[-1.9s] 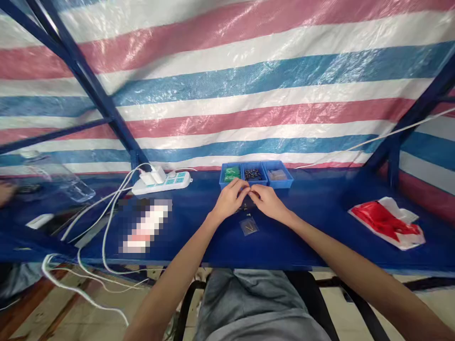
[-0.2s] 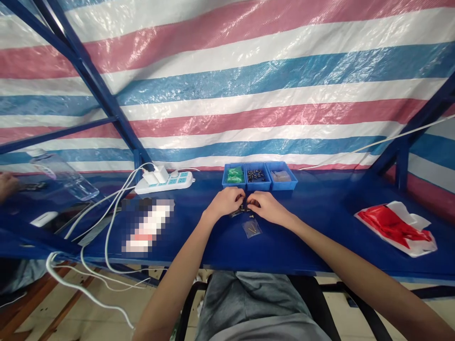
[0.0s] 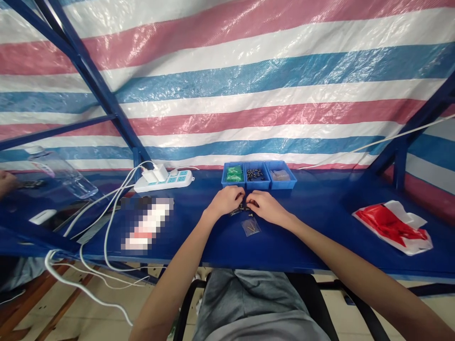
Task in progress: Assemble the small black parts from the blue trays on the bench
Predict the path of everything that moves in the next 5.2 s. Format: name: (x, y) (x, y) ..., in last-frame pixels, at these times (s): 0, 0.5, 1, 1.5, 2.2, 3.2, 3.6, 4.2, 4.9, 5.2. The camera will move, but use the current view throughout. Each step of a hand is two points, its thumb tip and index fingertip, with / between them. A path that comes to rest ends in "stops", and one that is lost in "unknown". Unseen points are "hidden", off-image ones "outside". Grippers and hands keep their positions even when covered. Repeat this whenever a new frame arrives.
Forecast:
small black part: (245, 201) (248, 198) (251, 194) (251, 190) (250, 189) (250, 189) (253, 189) (249, 189) (251, 189) (253, 187)
left hand: (241, 196)/(245, 198) (245, 200)/(246, 201) (251, 196)/(249, 198) (250, 191)/(253, 190) (251, 191)/(251, 193) (249, 194)/(250, 191) (252, 192)/(252, 192) (250, 189)/(246, 199) (252, 194)/(251, 191) (252, 192)/(252, 194)
right hand: (249, 204)/(248, 206) (253, 198)/(252, 200) (255, 192)/(252, 196) (253, 193)/(254, 198) (254, 192)/(250, 192) (252, 193)/(251, 194) (255, 189)/(254, 193) (251, 194)/(248, 194) (253, 188)/(255, 198) (255, 189)/(252, 187)

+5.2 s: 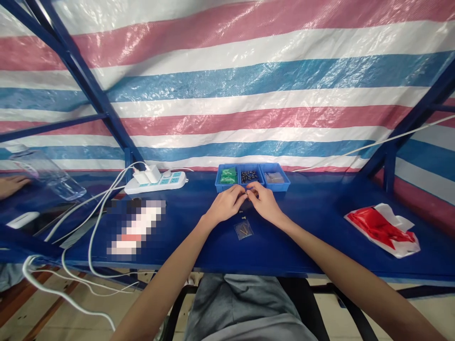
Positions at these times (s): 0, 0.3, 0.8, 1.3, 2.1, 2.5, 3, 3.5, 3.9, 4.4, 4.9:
small clear plastic bag: hidden hidden hidden hidden hidden hidden (228, 214) (223, 207) (225, 209) (229, 200) (238, 189)
left hand: (245, 196)/(246, 197) (243, 194)/(242, 199) (240, 197)/(240, 197) (244, 198)/(243, 195) (242, 193)/(240, 201) (239, 197)/(241, 202) (234, 193)/(238, 191) (228, 209)/(225, 197) (226, 215)/(226, 201) (230, 207)/(229, 192) (245, 186)/(245, 191)
right hand: (249, 192)/(246, 190) (246, 197)/(242, 194) (247, 195)/(245, 193) (245, 194)/(246, 200) (244, 197)/(246, 201) (244, 197)/(251, 203) (260, 176)/(260, 171) (238, 212)/(230, 213) (237, 213)/(230, 214) (241, 206)/(231, 196) (246, 192)/(247, 197)

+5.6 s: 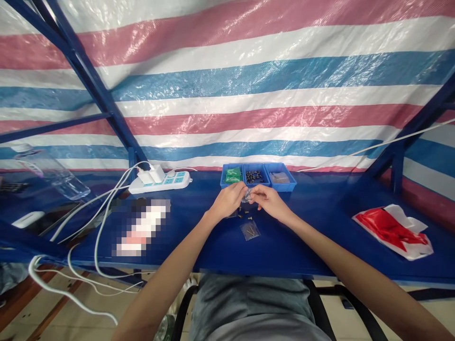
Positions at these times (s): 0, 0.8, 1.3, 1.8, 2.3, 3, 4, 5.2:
small clear plastic bag: (247, 196) (247, 202) (253, 188) (250, 192) (249, 194) (252, 189) (256, 183) (277, 176)
left hand: (246, 189)/(244, 195) (249, 192)/(250, 194) (247, 191)/(251, 185) (248, 191)/(249, 189) (249, 194)/(253, 190) (248, 189)/(248, 191) stops
right hand: (250, 196)/(251, 197) (248, 199)/(250, 199) (255, 188)/(258, 183) (251, 191)/(251, 197) (251, 190)/(253, 199) (256, 190)/(253, 192) (264, 182)/(262, 179) (280, 179)/(278, 177)

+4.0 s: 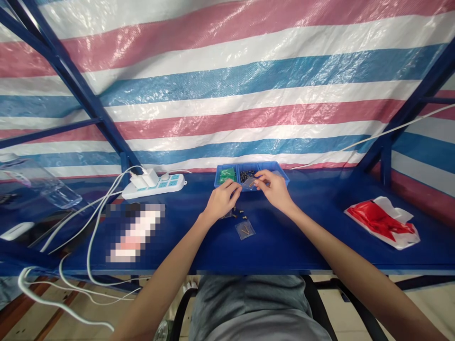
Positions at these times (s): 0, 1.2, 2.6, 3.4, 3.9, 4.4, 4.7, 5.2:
small clear plastic bag: (249, 183) (270, 175) stops
left hand: (240, 189)/(242, 191) (237, 190)/(241, 190) (241, 200)/(240, 202) (243, 200)/(241, 200) (245, 198)/(243, 196) stops
right hand: (256, 181)/(254, 179) (273, 178)/(271, 176) (249, 194)/(245, 196) (245, 197)/(244, 199) (247, 194)/(245, 194) (247, 197)/(245, 198) (246, 198)/(247, 200) (247, 192)/(246, 195)

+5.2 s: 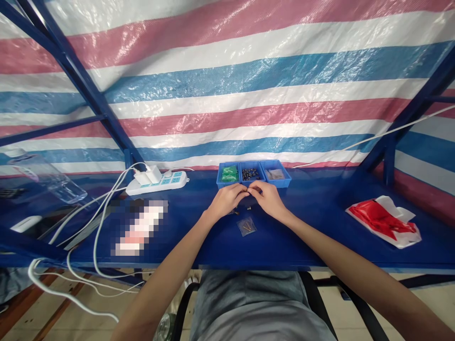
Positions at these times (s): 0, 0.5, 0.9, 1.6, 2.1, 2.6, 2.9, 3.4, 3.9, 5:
small black part: (247, 190) (247, 191) (246, 191) (248, 191) (246, 190) (248, 190) (247, 189) (247, 191) (246, 191) (239, 186)
left hand: (247, 193)/(248, 193) (246, 191)/(247, 193) (245, 193)/(248, 190) (247, 192)/(246, 196) (245, 191)/(249, 190) (248, 192)/(250, 190) (248, 192)/(249, 193) (248, 195)/(246, 195) (246, 194)/(247, 194) (239, 188)/(242, 185)

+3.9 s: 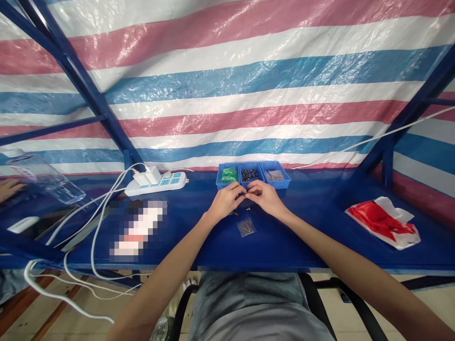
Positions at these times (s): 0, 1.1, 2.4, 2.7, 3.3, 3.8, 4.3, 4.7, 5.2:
left hand: (245, 195)/(246, 195) (238, 188)/(241, 186) (247, 200)/(243, 201) (248, 200)/(243, 200) (247, 195)/(244, 197) (244, 193)/(247, 194) (247, 197)/(245, 198) (247, 196)/(247, 196) (247, 194)/(242, 200)
right hand: (246, 195)/(247, 189) (252, 191)/(250, 190) (247, 195)/(247, 197) (247, 195)/(247, 197) (246, 198)/(246, 198) (246, 196)/(248, 199) (246, 192)/(251, 197) (250, 193)/(247, 193) (246, 194)/(246, 195)

